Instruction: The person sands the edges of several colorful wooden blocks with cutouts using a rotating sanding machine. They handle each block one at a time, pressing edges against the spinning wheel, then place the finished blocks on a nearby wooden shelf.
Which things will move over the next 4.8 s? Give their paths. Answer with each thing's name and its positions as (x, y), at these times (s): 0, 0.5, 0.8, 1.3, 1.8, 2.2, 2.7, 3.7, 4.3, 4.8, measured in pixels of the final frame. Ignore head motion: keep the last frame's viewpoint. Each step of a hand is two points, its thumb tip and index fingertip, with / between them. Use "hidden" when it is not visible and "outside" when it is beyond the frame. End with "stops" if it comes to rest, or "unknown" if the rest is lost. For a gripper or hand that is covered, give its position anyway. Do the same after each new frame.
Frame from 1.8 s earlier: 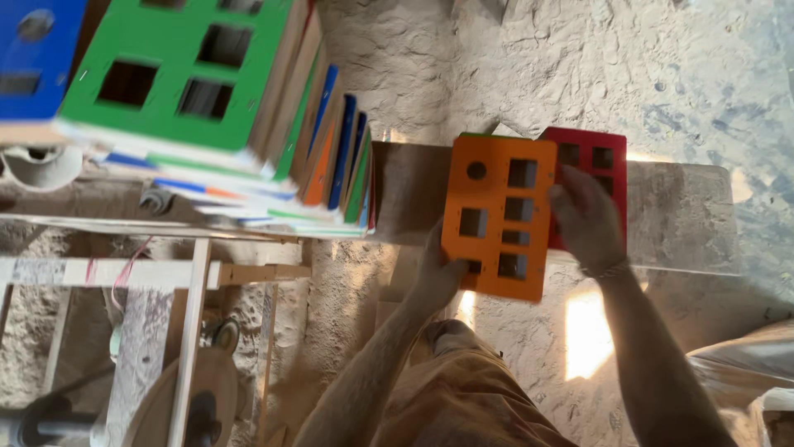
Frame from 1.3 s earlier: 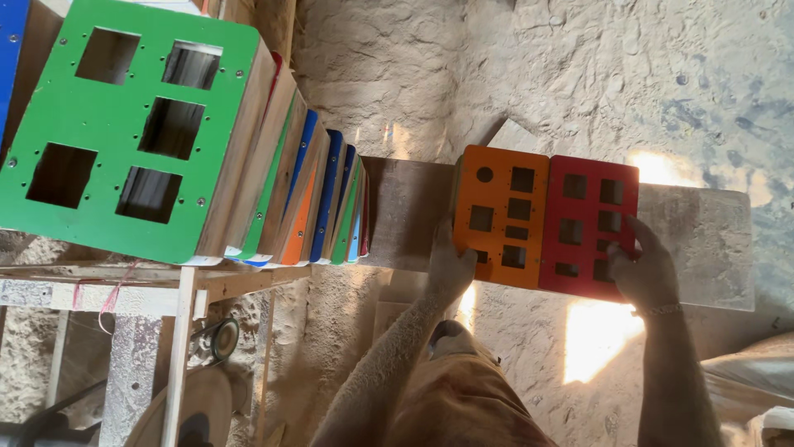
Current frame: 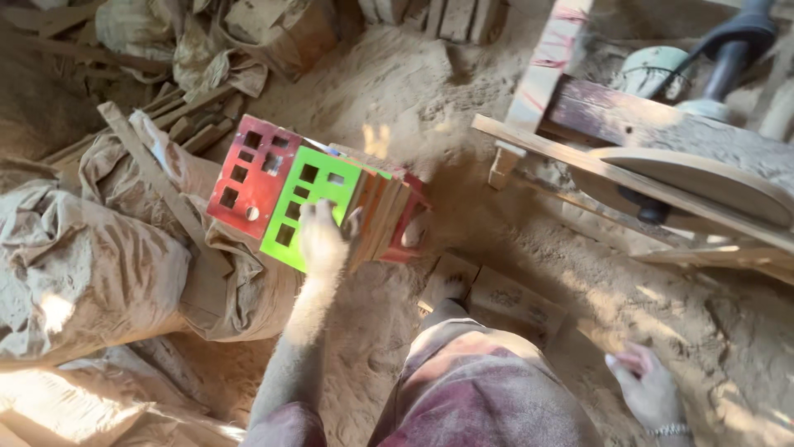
lime green wooden block with cutouts: (311, 209) (367, 227) (534, 283) (638, 373) (585, 286) (571, 306) (680, 303) (703, 347) (636, 352) (553, 297)
left hand: (357, 212)/(335, 203) (380, 223)/(366, 237) (520, 268)/(532, 281) (584, 357)/(558, 333) (533, 264)/(519, 279) (516, 282)/(502, 293) (623, 279)/(593, 293) (624, 390)/(596, 279) (580, 359)/(547, 325) (502, 292)/(501, 304)
right hand: (606, 368)/(625, 353) (585, 342)/(596, 316) (601, 348)/(598, 310) (696, 419)/(681, 382) (659, 279)/(623, 286) (644, 298)/(610, 308) (752, 299)/(719, 307) (745, 406)/(763, 339) (697, 361)/(672, 337) (618, 288)/(599, 292)

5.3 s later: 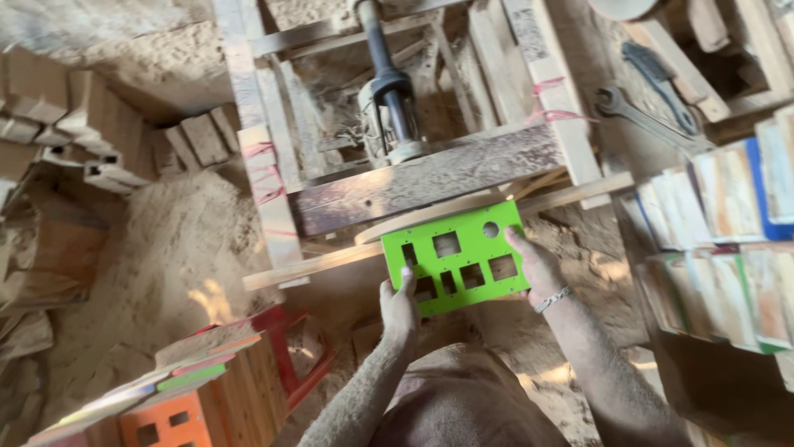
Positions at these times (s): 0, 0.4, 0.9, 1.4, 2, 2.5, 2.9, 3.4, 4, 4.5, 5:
lime green wooden block with cutouts: (455, 260) (467, 214) (456, 322) (409, 264) (427, 286) (524, 266) (547, 279) (449, 326) (399, 282) (400, 247) (434, 249)
left hand: (404, 265)/(406, 271) (422, 221)/(418, 236) (430, 331)/(423, 284) (367, 243)/(380, 248) (383, 263)/(391, 268) (487, 240)/(483, 251) (521, 272)/(506, 251) (425, 399)/(379, 303) (352, 309)/(357, 296) (360, 262)/(369, 269) (395, 262)/(395, 269)
right hand: (508, 229)/(495, 243) (514, 182)/(516, 196) (463, 312)/(484, 260) (437, 243)/(433, 241) (459, 254)/(452, 255) (561, 241)/(550, 238) (589, 261)/(573, 244) (486, 341)/(498, 292) (468, 252)/(463, 241) (452, 219)/(450, 232) (491, 216)/(482, 235)

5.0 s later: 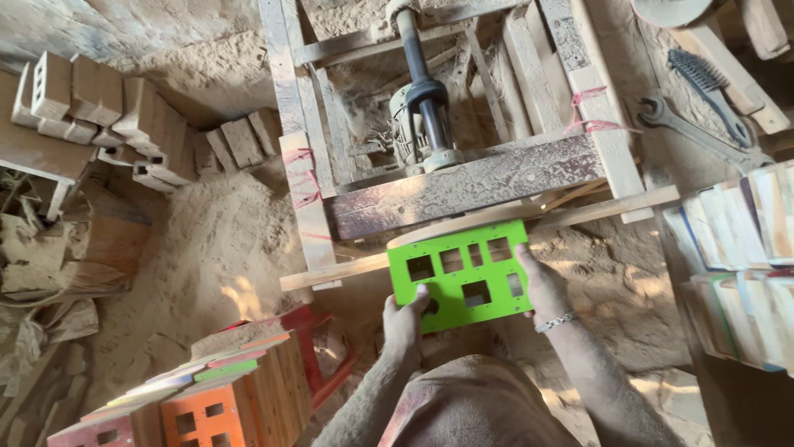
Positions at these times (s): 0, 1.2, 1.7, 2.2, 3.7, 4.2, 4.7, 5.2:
lime green wooden block with cutouts: (462, 276) (483, 334) (466, 275) (482, 304) (612, 332) (541, 335) (549, 282) (552, 270)
left hand: (422, 285)/(420, 292) (456, 342)/(453, 311) (425, 249)/(435, 259) (440, 277)/(448, 288) (575, 347)/(558, 296) (499, 345)/(487, 309) (473, 274)/(490, 270) (483, 279)/(484, 293)
right hand: (522, 246)/(511, 265) (501, 318)/(516, 263) (494, 241)/(489, 241) (514, 269)/(509, 272) (654, 331)/(641, 301) (593, 332)/(606, 302) (613, 265)/(602, 261) (606, 240)/(632, 241)

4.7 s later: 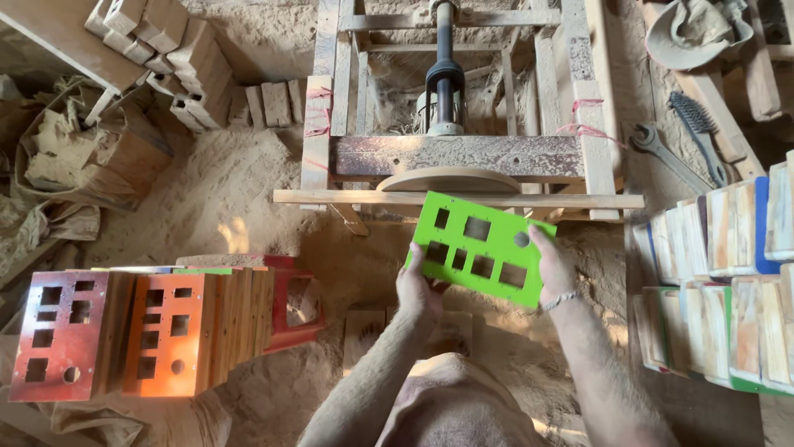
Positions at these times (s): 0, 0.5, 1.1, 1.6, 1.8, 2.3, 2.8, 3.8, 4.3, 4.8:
lime green wooden block with cutouts: (480, 248) (485, 241) (423, 276) (464, 306) (469, 282) (460, 254) (436, 286) (457, 267) (423, 267) (414, 289)
left hand: (412, 243)/(429, 242) (423, 250)/(426, 268) (379, 225)/(388, 234) (398, 314)/(396, 283) (400, 279)/(404, 277) (396, 256)/(408, 271) (406, 254)/(409, 249) (411, 292)/(416, 293) (369, 262)/(359, 271) (368, 324)/(353, 299)
right hand: (532, 229)/(525, 229) (527, 210)/(551, 215) (469, 301)/(456, 299) (525, 325)/(543, 287) (519, 273)/(538, 255) (493, 224)/(524, 213) (481, 309)/(476, 302) (484, 214)/(478, 224) (472, 229)/(481, 233) (475, 277)/(472, 248)

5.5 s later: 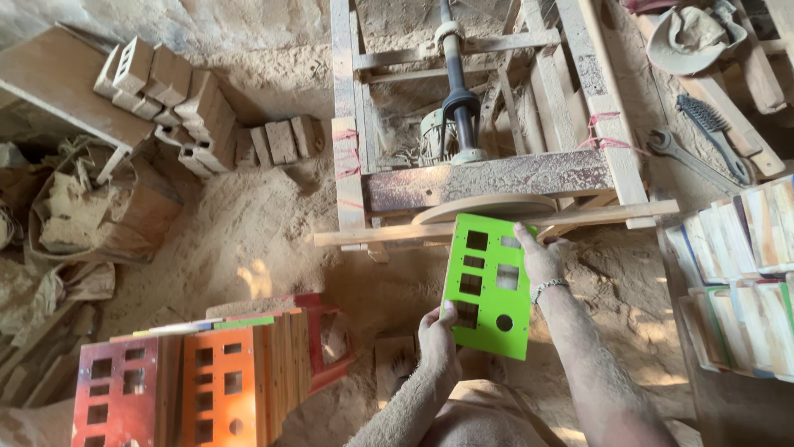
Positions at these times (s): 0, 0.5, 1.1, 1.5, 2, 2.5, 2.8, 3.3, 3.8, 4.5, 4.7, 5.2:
lime green wooden block with cutouts: (489, 287) (421, 284) (492, 316) (503, 273) (482, 299) (422, 330) (400, 323) (446, 296) (442, 292) (564, 390) outside outside
left hand: (447, 300)/(456, 303) (373, 259)/(343, 271) (441, 298)/(431, 291) (440, 263)/(448, 270) (427, 273)/(422, 288) (386, 300)/(385, 282) (365, 310)/(359, 268) (399, 322)/(404, 322) (391, 306)/(410, 313) (514, 390)/(518, 362) outside outside
right hand: (517, 225)/(549, 233) (481, 263)/(482, 264) (551, 293)/(537, 297) (545, 248)/(542, 245) (538, 285)/(530, 285) (455, 344)/(478, 317) (412, 311)/(426, 290) (483, 246)/(481, 252) (481, 245)/(498, 253) (630, 394)/(633, 389) outside outside

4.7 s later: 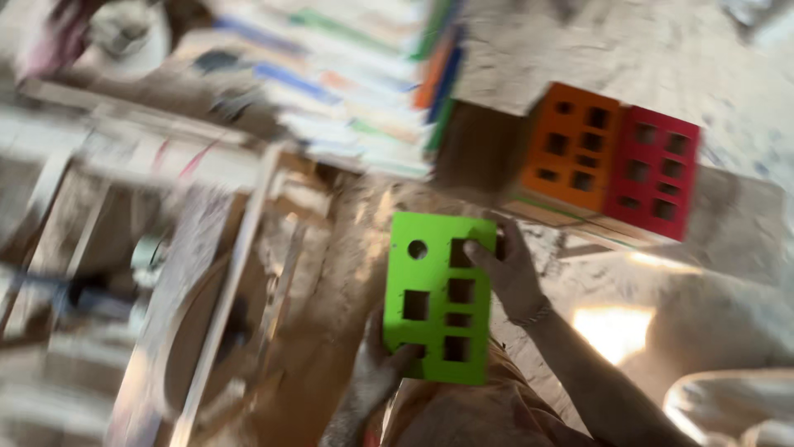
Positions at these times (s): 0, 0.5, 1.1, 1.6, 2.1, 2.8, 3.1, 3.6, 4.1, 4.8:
lime green wooden block with cutouts: (440, 298) (721, 259) (710, 267) (712, 204) hidden hidden hidden hidden hidden hidden
left hand: (413, 345)/(393, 305) (695, 295)/(668, 247) (621, 255)/(605, 209) (545, 262)/(530, 247) outside outside outside outside (234, 405)/(250, 384) outside/(199, 426)
right hand: (470, 245)/(485, 216) (747, 271)/(739, 263) (752, 277)/(746, 296) (678, 207)/(678, 200) (341, 314)/(334, 291) (322, 312)/(315, 290) (321, 311)/(311, 295) (232, 396)/(184, 361) (279, 279)/(271, 270) (180, 306)/(200, 303)

